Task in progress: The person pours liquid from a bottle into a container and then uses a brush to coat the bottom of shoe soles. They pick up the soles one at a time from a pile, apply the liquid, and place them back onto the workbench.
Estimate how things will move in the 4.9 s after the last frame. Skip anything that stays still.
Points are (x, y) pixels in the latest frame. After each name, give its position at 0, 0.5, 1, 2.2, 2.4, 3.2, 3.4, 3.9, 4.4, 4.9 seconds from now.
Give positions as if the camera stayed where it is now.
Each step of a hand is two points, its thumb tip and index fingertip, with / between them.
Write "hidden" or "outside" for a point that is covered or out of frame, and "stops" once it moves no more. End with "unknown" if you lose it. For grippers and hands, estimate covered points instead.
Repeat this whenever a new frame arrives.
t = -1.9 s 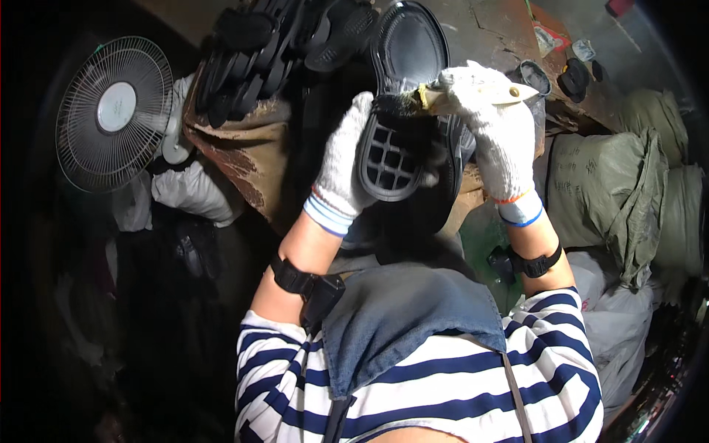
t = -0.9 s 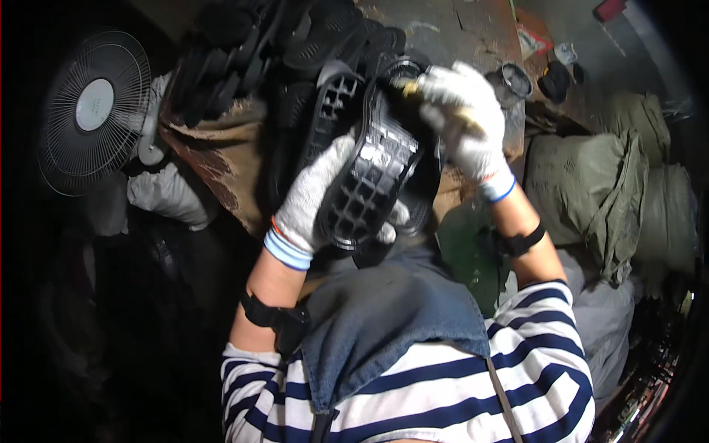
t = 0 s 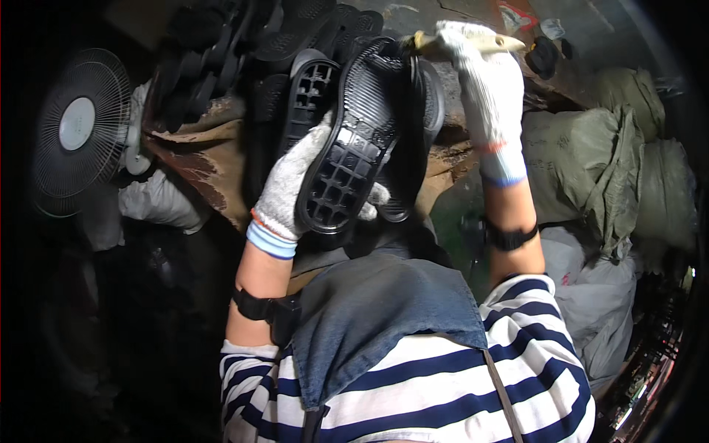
wooden-handled brush: (454, 43) (409, 93) (376, 171) (413, 55) (430, 58) (538, 24) (557, 38) (506, 54) (527, 65) (503, 19)
black rubber shoe sole: (357, 137) (354, 118) (285, 84) (310, 110) (315, 151) hidden hidden hidden hidden hidden
black rubber shoe sole: (304, 124) (304, 124) (304, 124) (304, 124) (304, 124) (304, 124) (304, 124) (326, 148) (279, 97) (355, 80)
left hand: (319, 124)/(375, 141) (305, 119)/(348, 116) (239, 80)/(301, 65) (259, 135)/(314, 129) (258, 165)/(322, 160) (258, 365)/(245, 359) (227, 349)/(218, 340) (313, 134)/(352, 121) (234, 88)/(252, 76) (310, 89)/(406, 83)
right hand: (443, 51)/(439, 40) (398, 94)/(404, 71) (356, 178)/(351, 160) (390, 59)/(399, 46) (411, 58)/(414, 45) (550, 25)/(539, 12) (561, 38)/(559, 23) (509, 55)/(509, 52) (533, 68)/(527, 58) (500, 33)/(506, 18)

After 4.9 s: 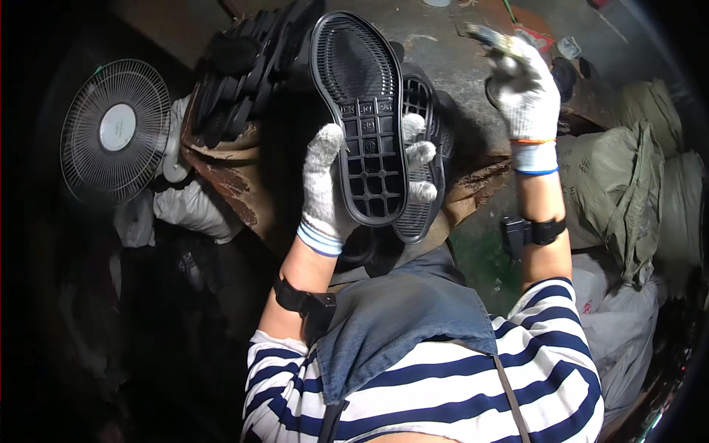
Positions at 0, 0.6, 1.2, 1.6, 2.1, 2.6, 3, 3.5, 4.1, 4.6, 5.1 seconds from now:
wooden-handled brush: (501, 44) (447, 92) (453, 149) (451, 77) (439, 77) (453, 108) (408, 126) (385, 165) (391, 169) (417, 109) (426, 111)
black rubber shoe sole: (361, 117) (402, 144) (385, 130) (390, 166) (396, 164) (382, 163) (376, 164) (353, 132) (318, 118) (344, 138) (348, 203)
left hand: (325, 126)/(409, 117) (361, 139)/(424, 151) (345, 127)/(369, 120) (353, 153)/(402, 163) (356, 156)/(403, 163) (342, 163)/(387, 166) (341, 162)/(380, 161) (317, 134)/(352, 121) (269, 129)/(317, 123) (296, 156)/(340, 152) (328, 228)/(352, 223)
right hand: (499, 59)/(504, 43) (453, 88)/(439, 74) (437, 154)/(436, 140) (438, 85)/(440, 72) (426, 83)/(427, 73) (450, 100)/(447, 97) (401, 126)/(400, 111) (375, 176)/(373, 157) (374, 182)/(374, 167) (399, 113)/(404, 100) (414, 122)/(408, 103)

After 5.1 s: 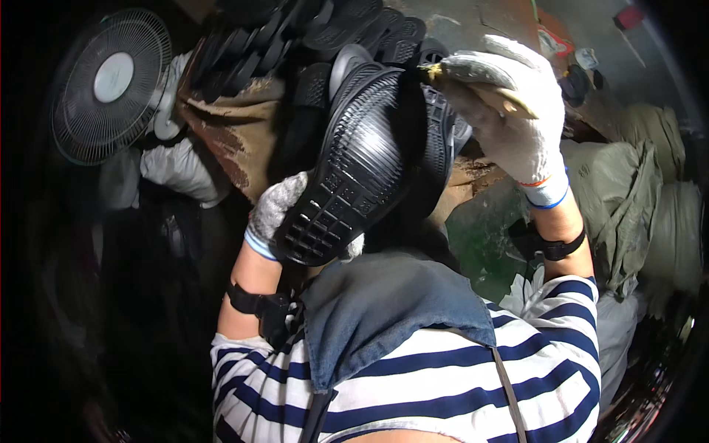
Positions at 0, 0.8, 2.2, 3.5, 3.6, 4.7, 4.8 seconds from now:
wooden-handled brush: (465, 83) (557, 37) (572, 57) (485, 105) (487, 102) (478, 59) (465, 103)
black rubber shoe sole: (352, 132) (352, 132) (388, 52) (398, 95) (402, 101) (395, 127) (391, 130)
left hand: (332, 193)/(355, 192) (253, 363)/(254, 348) (333, 61)/(428, 55) (367, 102)/(377, 79) (367, 103)/(380, 84) (355, 109)/(415, 120) (350, 115)/(407, 126)
right hand: (449, 92)/(449, 71) (573, 45)/(564, 29) (576, 73)/(578, 61) (469, 110)/(468, 93) (477, 102)/(475, 85) (460, 58)/(464, 56) (458, 91)/(459, 85)

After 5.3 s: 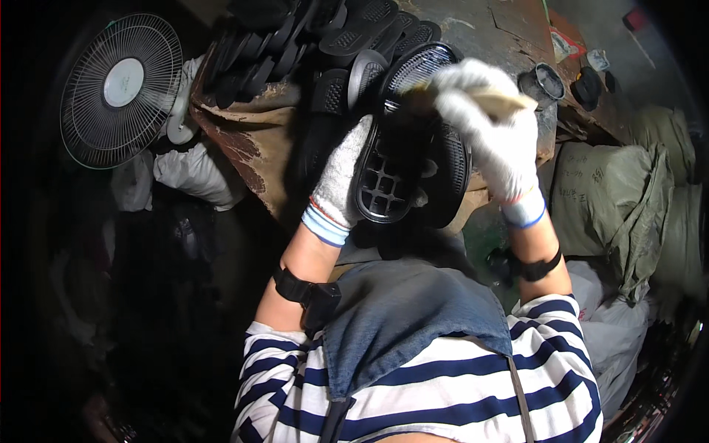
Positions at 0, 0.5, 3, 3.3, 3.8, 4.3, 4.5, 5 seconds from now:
wooden-handled brush: (460, 100) (429, 148) (556, 78) (558, 79) (570, 90) (536, 32) (509, 26) (466, 102)
black rubber shoe sole: (401, 133) (388, 96) hidden hidden hidden hidden hidden hidden
black rubber shoe sole: (450, 155) (450, 155) (450, 155) (454, 135) (443, 16) (432, 76) (444, 103) (414, 95)
left hand: (364, 115)/(415, 120) (354, 87)/(405, 81) (218, 240)/(220, 217) (466, 123)/(494, 127) (409, 24)/(413, 8) (383, 70)/(458, 79) (391, 96)/(451, 115) (370, 91)/(428, 93)
right hand: (439, 97)/(441, 81) (409, 161)/(409, 141) (551, 78)/(554, 74) (564, 83)/(558, 77) (581, 89)/(573, 80) (548, 47)/(544, 30) (517, 33)/(507, 13) (469, 97)/(457, 79)

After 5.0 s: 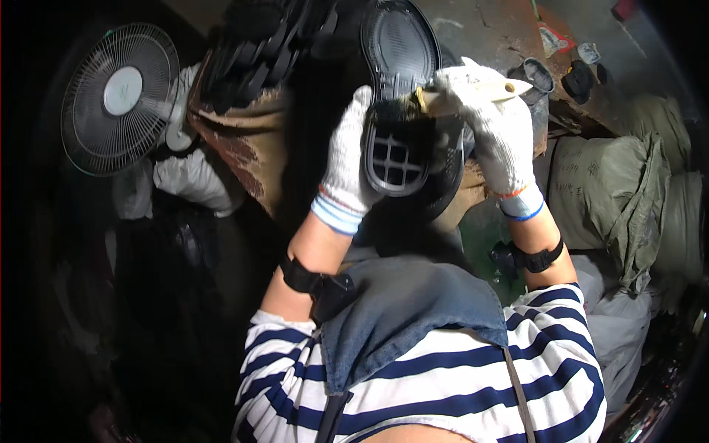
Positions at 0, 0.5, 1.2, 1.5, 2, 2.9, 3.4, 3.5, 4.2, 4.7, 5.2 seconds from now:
wooden-handled brush: (449, 101) (477, 93) (424, 79) (436, 101) (443, 62) (387, 184) (402, 153) (388, 146) (444, 95) (554, 65) (553, 75)
black rubber shoe sole: (399, 97) (395, 110) (385, 159) (386, 161) (384, 162) (342, 93) (322, 92) (323, 102) (355, 187) (245, 293) hidden
left hand: (358, 96)/(413, 94) (352, 110)/(377, 112) (349, 145)/(400, 155) (341, 150)/(384, 154) (351, 151)/(394, 160) (289, 104)/(342, 99) (270, 113)/(322, 107) (279, 119)/(324, 114) (302, 204)/(351, 201) (285, 328)/(292, 338) (233, 245)/(242, 228)
right hand: (451, 95)/(440, 80) (460, 99)/(460, 82) (408, 86)/(407, 77) (425, 102)/(432, 101) (432, 69)/(433, 60) (374, 191)/(370, 177) (380, 170)/(378, 154) (376, 153)/(378, 139) (424, 100)/(424, 86) (557, 65)/(558, 50) (550, 70)/(552, 65)

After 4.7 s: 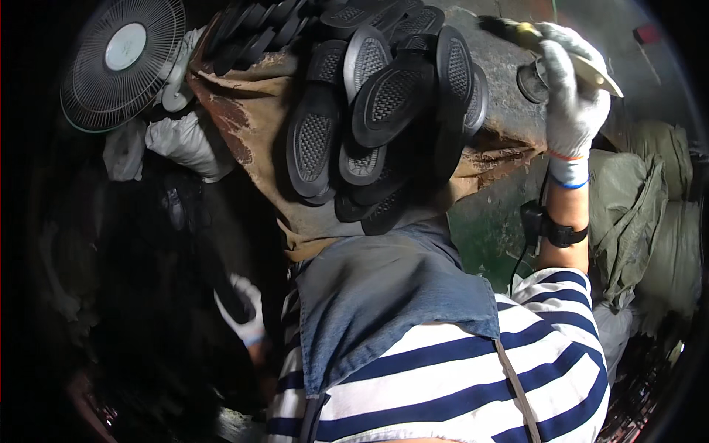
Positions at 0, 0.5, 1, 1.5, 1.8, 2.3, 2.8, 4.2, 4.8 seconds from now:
wooden-handled brush: (549, 49) (547, 65) (525, 63) (551, 69) (557, 62) (460, 18) (416, 147) (435, 72) (401, 80)
black rubber shoe sole: (452, 100) (452, 100) (427, 91) (352, 12) (338, 67) (390, 108) (364, 76) (369, 135) (368, 134)
left hand: (260, 313)/(266, 324) (206, 226)/(217, 208) (433, 165)/(445, 138) (226, 97)/(310, 4) (273, 65)/(383, 50) (339, 84)/(412, 98) (321, 77)/(372, 76) (330, 116)/(394, 122) (331, 110)/(387, 113)
right hand: (553, 49)/(554, 34) (543, 61)/(546, 56) (519, 56)/(520, 55) (562, 71)/(556, 62) (558, 71)/(559, 62) (472, 29)/(457, 3) (409, 154)/(401, 124) (422, 71)/(427, 69) (391, 87)/(392, 71)

